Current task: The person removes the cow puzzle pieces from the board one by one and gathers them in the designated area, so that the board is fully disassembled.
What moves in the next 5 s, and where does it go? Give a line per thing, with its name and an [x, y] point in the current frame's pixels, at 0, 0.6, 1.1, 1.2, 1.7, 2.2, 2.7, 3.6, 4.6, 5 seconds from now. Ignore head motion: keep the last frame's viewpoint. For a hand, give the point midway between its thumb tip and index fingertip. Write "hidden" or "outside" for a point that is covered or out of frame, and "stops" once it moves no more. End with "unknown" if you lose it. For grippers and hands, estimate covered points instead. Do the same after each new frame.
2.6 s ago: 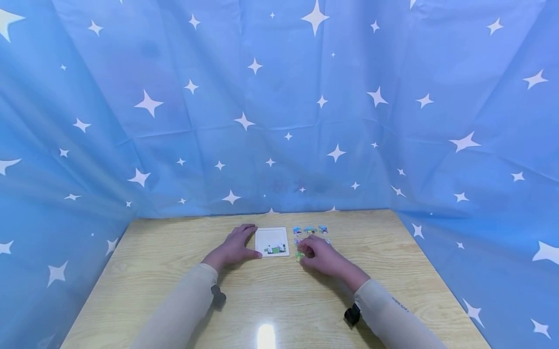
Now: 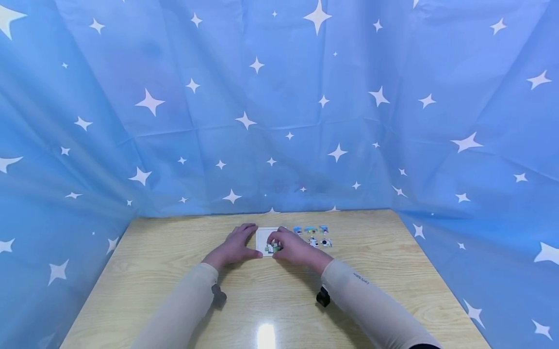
white and green cow puzzle piece: [271, 248] [272, 248] [272, 247] [273, 246] [281, 245] [292, 247] [304, 247] [317, 247] [316, 255] [316, 255]
right hand: [276, 251] [277, 251] [278, 250] [279, 249] [286, 247] [297, 248] [309, 249] [322, 250] [321, 257] [322, 258]

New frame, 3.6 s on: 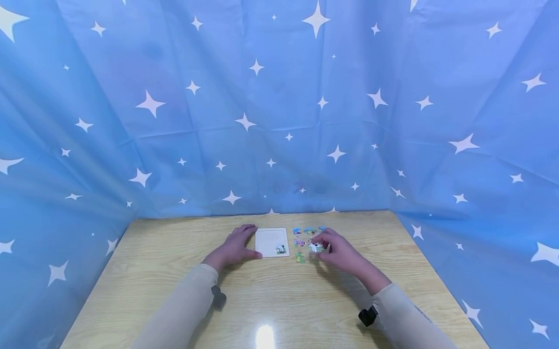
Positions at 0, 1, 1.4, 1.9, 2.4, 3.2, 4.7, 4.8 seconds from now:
right hand: [321, 250] [321, 257] [321, 259] [321, 258] [321, 258] [291, 250] [283, 254] [284, 254]

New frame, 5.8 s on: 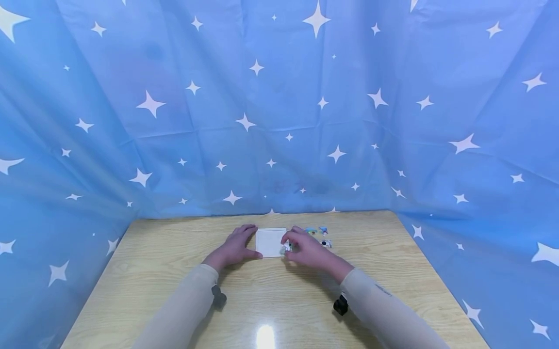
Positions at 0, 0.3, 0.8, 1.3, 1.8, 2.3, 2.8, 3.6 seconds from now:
black, white and green corner puzzle piece: [285, 248] [293, 247] [305, 246] [314, 247] [325, 250] [329, 253] stops
right hand: [290, 250] [298, 249] [308, 249] [316, 250] [329, 252] [333, 255] stops

